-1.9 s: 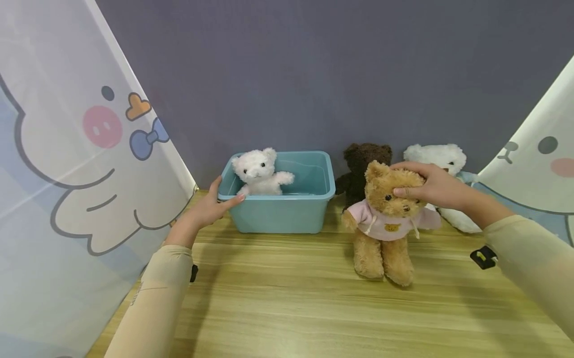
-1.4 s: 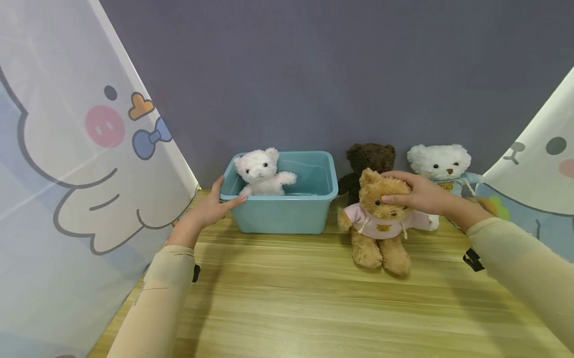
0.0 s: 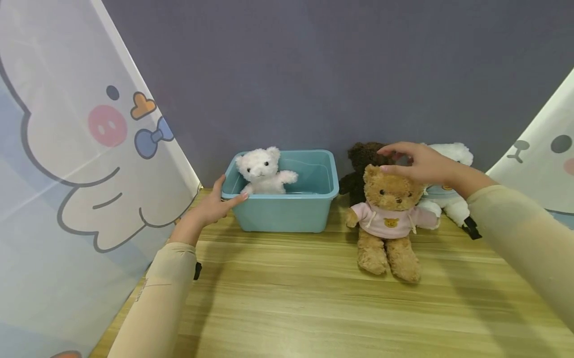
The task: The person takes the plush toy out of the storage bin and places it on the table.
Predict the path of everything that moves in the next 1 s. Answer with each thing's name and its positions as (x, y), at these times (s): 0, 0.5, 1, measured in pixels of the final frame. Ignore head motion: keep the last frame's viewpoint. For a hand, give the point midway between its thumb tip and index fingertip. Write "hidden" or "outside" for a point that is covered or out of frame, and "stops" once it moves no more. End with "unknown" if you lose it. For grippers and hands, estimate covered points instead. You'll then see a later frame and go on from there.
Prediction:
right hand: (383, 159) (370, 145) (343, 134)

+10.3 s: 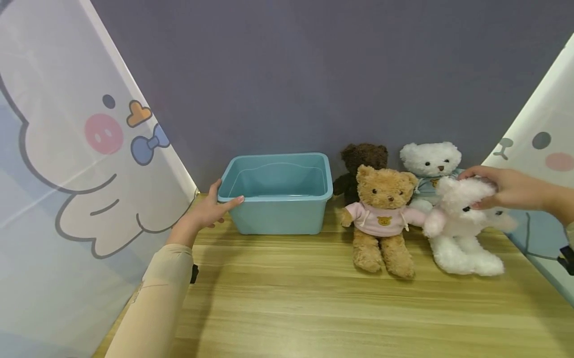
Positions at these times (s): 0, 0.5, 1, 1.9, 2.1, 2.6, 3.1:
right hand: (469, 195) (466, 199) (460, 197) (464, 194) (458, 197) (451, 197) (450, 186)

